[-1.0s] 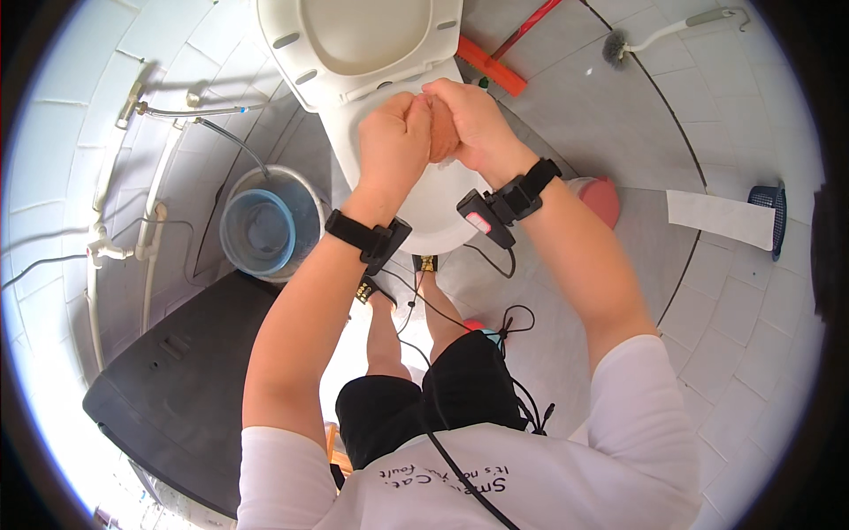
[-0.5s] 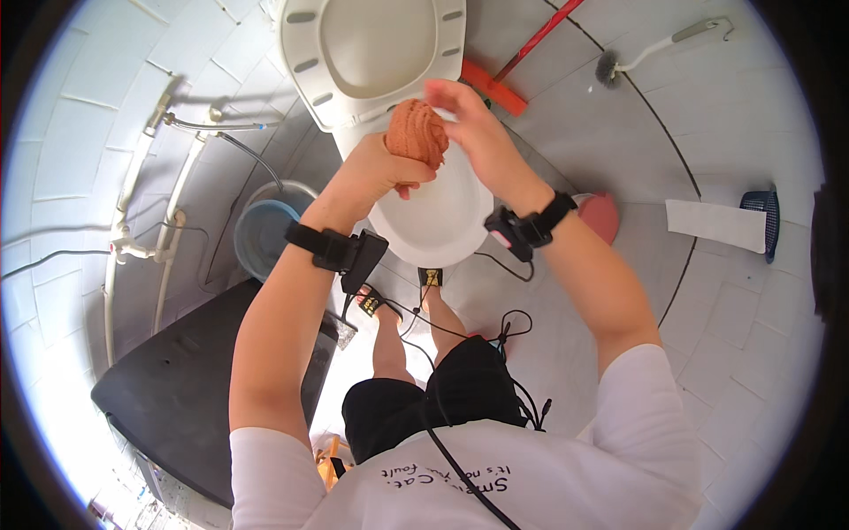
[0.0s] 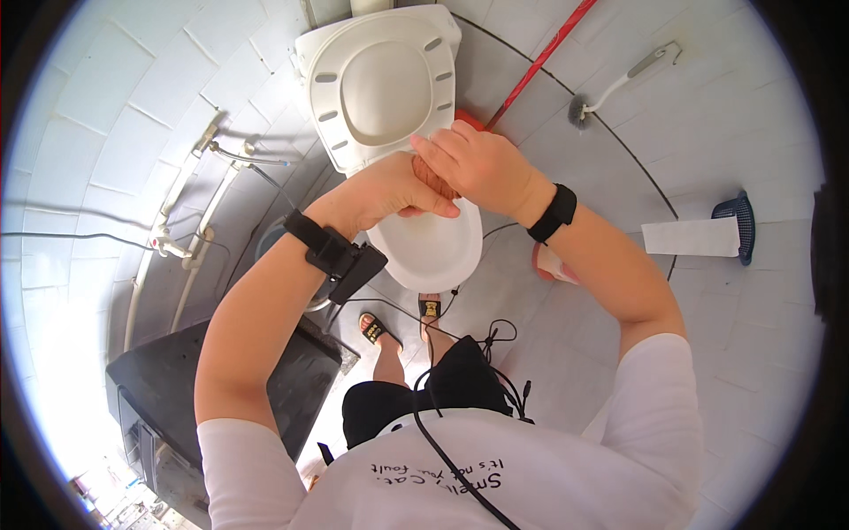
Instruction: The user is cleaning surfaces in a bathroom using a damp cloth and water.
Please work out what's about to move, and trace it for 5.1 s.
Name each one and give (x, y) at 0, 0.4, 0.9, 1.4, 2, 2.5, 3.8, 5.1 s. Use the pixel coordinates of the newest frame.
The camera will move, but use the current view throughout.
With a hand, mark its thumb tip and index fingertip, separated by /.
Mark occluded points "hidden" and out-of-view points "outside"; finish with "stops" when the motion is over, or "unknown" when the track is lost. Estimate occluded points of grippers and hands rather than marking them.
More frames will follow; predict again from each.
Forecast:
orange cloth: (431, 176) (441, 144) (442, 163) (377, 186) (409, 386) (450, 402) (489, 417) (441, 471)
left hand: (454, 208)/(452, 195) (429, 158)/(415, 153) (424, 162)/(412, 153) (376, 215)/(353, 180) (442, 374)/(398, 369) (481, 378)/(441, 391) (516, 392)/(479, 414) (464, 461)/(433, 479)
right hand: (447, 161)/(420, 140) (439, 153)/(447, 143) (460, 191)/(451, 189) (516, 83)/(490, 46) (406, 30)/(389, 29) (380, 34)/(365, 45) (378, 23)/(375, 26) (472, 1)/outside

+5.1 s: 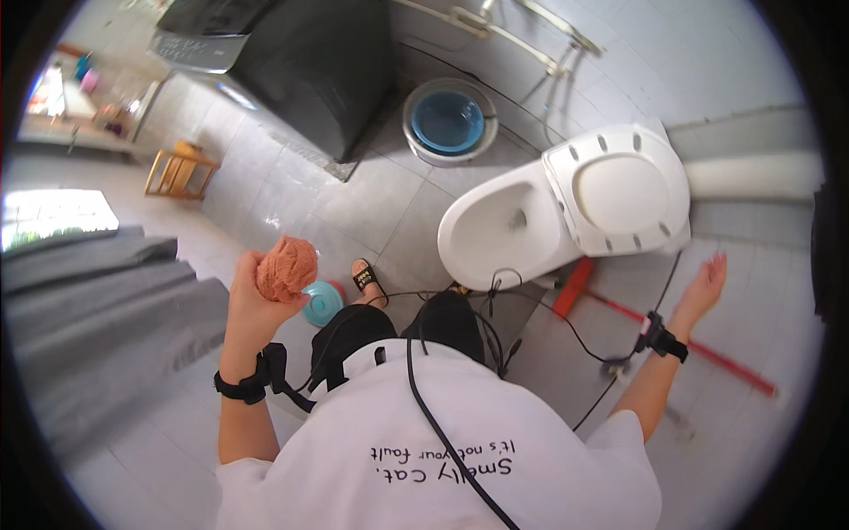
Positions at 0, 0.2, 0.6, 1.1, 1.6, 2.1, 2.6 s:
orange cloth: (287, 268) (256, 240) (211, 191) (172, 128) outside outside outside
left hand: (303, 293)/(274, 259) (270, 265)/(243, 217) (193, 218)/(189, 189) (143, 127)/(168, 117) (130, 159)/(131, 151) (144, 158)/(145, 153) (149, 194)/(149, 189)
right hand: (704, 260)/(718, 250) (576, 226)/(593, 191) (242, 175)/(221, 141) (204, 138)/(184, 111) outside outside outside

